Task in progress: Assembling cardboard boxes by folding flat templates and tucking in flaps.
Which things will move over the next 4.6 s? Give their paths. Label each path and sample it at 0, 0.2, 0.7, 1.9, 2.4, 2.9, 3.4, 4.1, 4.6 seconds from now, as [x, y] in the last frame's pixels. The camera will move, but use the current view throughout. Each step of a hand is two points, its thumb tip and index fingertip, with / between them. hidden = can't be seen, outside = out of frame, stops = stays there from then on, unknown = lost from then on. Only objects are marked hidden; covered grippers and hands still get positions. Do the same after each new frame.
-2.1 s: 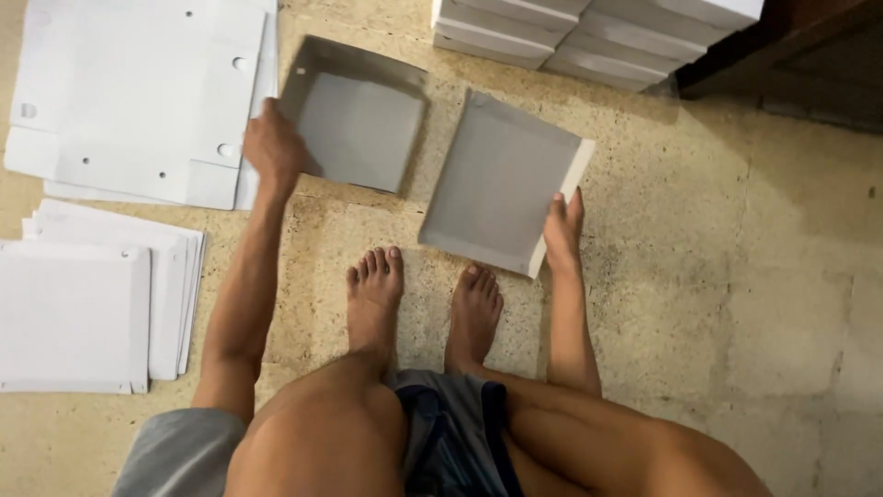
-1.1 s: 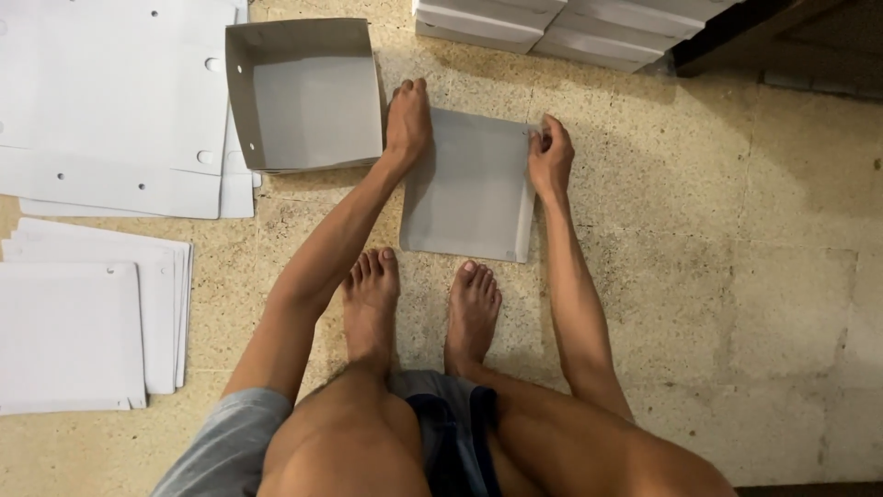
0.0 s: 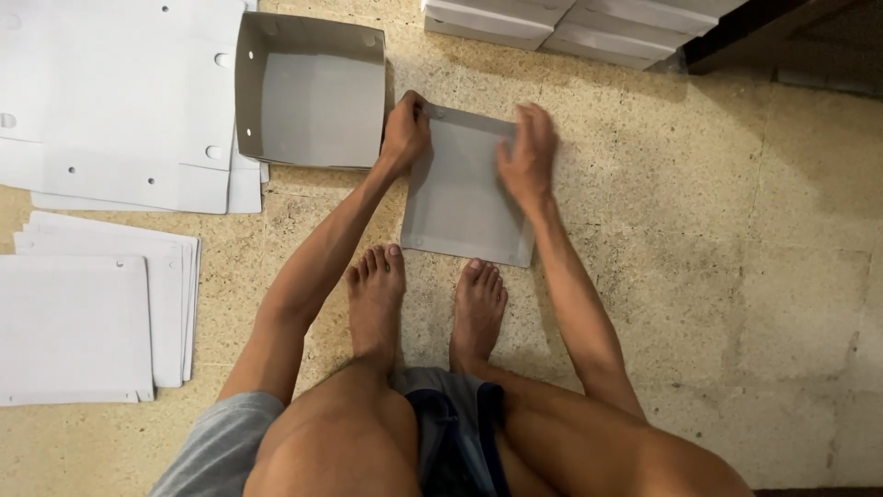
shallow white and grey cardboard lid: [470, 184] [476, 184] [478, 184] [477, 188] [476, 191] [483, 179] [461, 154] [454, 146] [452, 144]
left hand: [423, 114]/[427, 110] [425, 112]/[426, 112] [425, 112]/[423, 96] [441, 117]/[439, 120] [441, 122]/[439, 118] [489, 91]/[483, 91] [502, 230]/[499, 217] [492, 230]/[486, 227] [491, 227]/[484, 227]
right hand: [504, 140]/[515, 105] [446, 150]/[448, 112] [445, 151]/[449, 117] [551, 144]/[543, 138] [534, 141]/[527, 140] [554, 149]/[554, 140] [508, 220]/[512, 217] [497, 216]/[495, 220] [501, 221]/[495, 226]

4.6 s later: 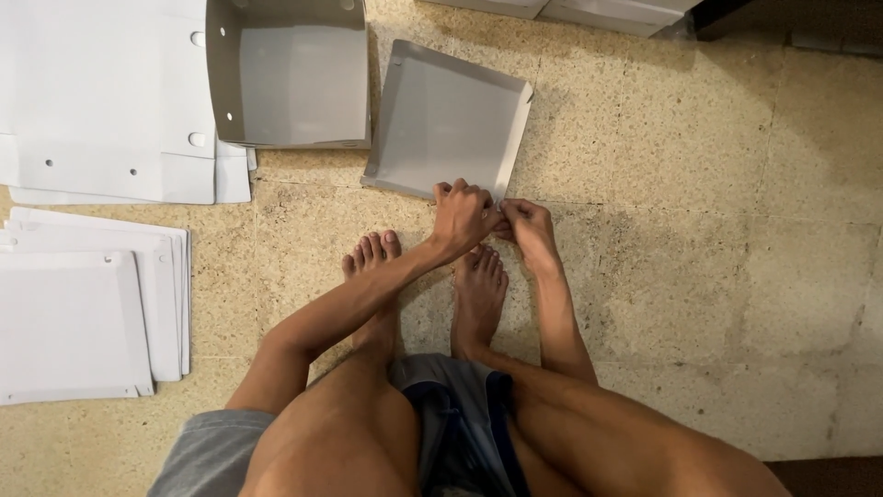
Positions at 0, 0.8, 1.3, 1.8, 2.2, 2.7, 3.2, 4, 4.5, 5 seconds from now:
shallow white and grey cardboard lid: [448, 123] [453, 112] [452, 113] [450, 116] [450, 145] [448, 151] [447, 155] [446, 160] stops
left hand: [491, 211]/[484, 211] [498, 188]/[498, 185] [495, 190]/[499, 186] [498, 201]/[503, 195] [492, 215]/[492, 197] [526, 111]/[507, 115] [510, 114]/[511, 117] [507, 128]/[513, 123] stops
right hand: [501, 205]/[495, 210] [514, 185]/[505, 191] [512, 186]/[502, 193] [509, 194]/[501, 200] [498, 217]/[505, 224] [497, 222]/[503, 234] [496, 226]/[502, 236] [524, 121]/[521, 129] [522, 124]/[517, 132] [518, 123]/[512, 132]

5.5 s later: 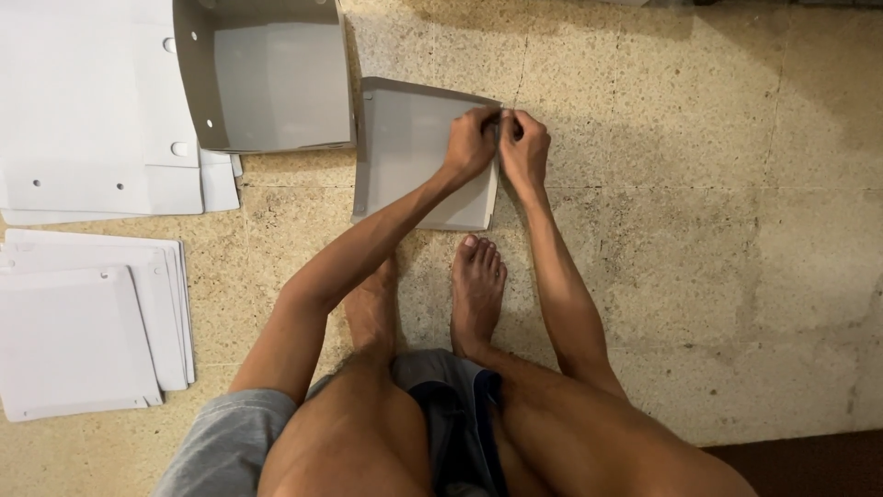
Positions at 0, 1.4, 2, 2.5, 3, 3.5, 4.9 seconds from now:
shallow white and grey cardboard lid: [428, 155] [494, 148] [503, 119] [492, 117] [481, 104] [472, 98] [462, 93]
left hand: [495, 126]/[508, 115] [517, 232]/[526, 200] [453, 171]/[462, 161] [439, 155]/[448, 141] [504, 204]/[494, 196] [501, 183]/[494, 187] [485, 184]/[485, 179]
right hand: [510, 111]/[500, 129] [535, 207]/[533, 225] [580, 157]/[591, 161] [545, 174]/[544, 174] [511, 187]/[501, 189] [512, 188]/[505, 192] [498, 180]/[494, 184]

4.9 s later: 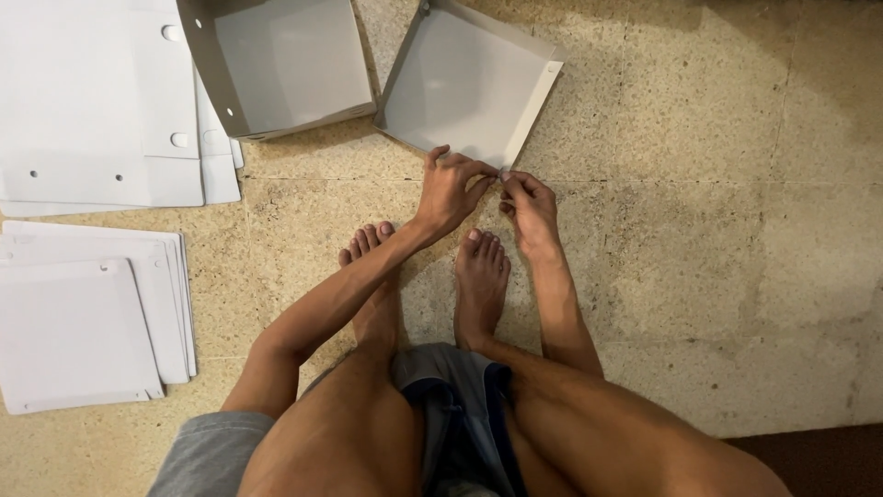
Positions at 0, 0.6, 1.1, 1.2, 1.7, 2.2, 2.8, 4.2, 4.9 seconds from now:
shallow white and grey cardboard lid: [469, 88] [465, 89] [453, 93] [454, 94] [440, 150] [449, 150] [437, 157] stops
left hand: [491, 181]/[491, 177] [487, 184]/[490, 180] [481, 185]/[486, 179] [481, 188]/[483, 175] [494, 211]/[495, 195] [495, 89]/[507, 85] [505, 96]/[508, 101] [495, 96]/[498, 93] [494, 115]/[497, 107]
right hand: [504, 178]/[500, 182] [498, 177]/[496, 187] [496, 183]/[489, 184] [496, 182]/[490, 186] [497, 213]/[501, 223] [494, 218]/[502, 232] [498, 132]/[506, 138] [504, 114]/[500, 112] [509, 112]/[500, 110]

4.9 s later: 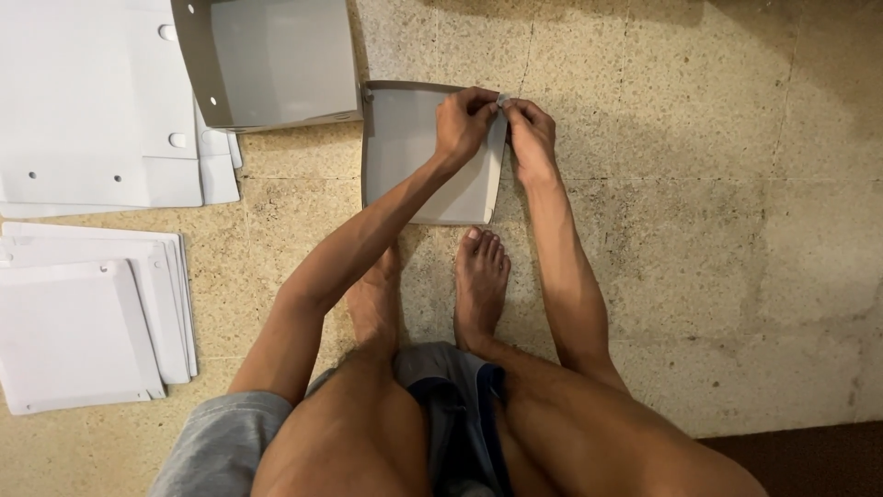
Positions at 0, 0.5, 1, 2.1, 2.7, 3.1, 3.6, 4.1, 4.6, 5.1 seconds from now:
shallow white and grey cardboard lid: [433, 153] [430, 155] [426, 154] [456, 148] [459, 153] [454, 159] [454, 162] [453, 164] [453, 162] [456, 132]
left hand: [492, 111]/[495, 102] [491, 115]/[495, 108] [487, 121]/[499, 111] [412, 93]/[398, 70] [406, 88]/[406, 72] [399, 87]/[416, 77] [400, 95]/[413, 91] [400, 94]/[411, 93] [399, 93]/[410, 91] [416, 117]/[405, 78]
right hand: [507, 107]/[498, 105] [501, 114]/[495, 111] [504, 114]/[495, 110] [518, 114]/[526, 102] [528, 113]/[520, 95] [520, 104]/[507, 95] [518, 124]/[510, 109] [521, 126]/[511, 113] [519, 127]/[513, 111] [529, 114]/[539, 98]

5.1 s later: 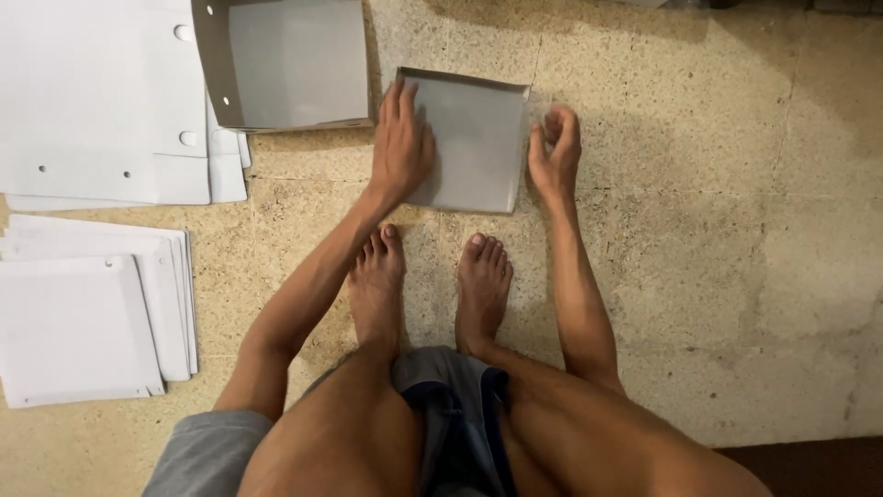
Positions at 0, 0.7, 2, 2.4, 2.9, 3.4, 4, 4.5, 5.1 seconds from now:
deep cardboard box base with holes: [283, 55] [283, 55] [331, 87] [403, 147] [399, 159] [399, 159] hidden hidden hidden
shallow white and grey cardboard lid: [462, 141] [463, 147] [566, 105] [571, 110] [519, 109] [418, 124] [408, 139] [402, 143] [417, 130]
left hand: [424, 126]/[414, 88] [401, 201]/[393, 204] [398, 160]/[408, 162] [467, 216]/[464, 212] [496, 224]/[509, 145] [392, 185]/[355, 142] [372, 177]/[331, 147] [356, 170]/[325, 141] [364, 161]/[337, 131]
right hand: [534, 125]/[543, 110] [509, 211]/[517, 230] [645, 190]/[648, 177] [663, 199]/[661, 185] [559, 230]/[591, 212] [510, 198]/[525, 159] [477, 191]/[487, 174] [467, 210]/[478, 191] [475, 204]/[481, 192]

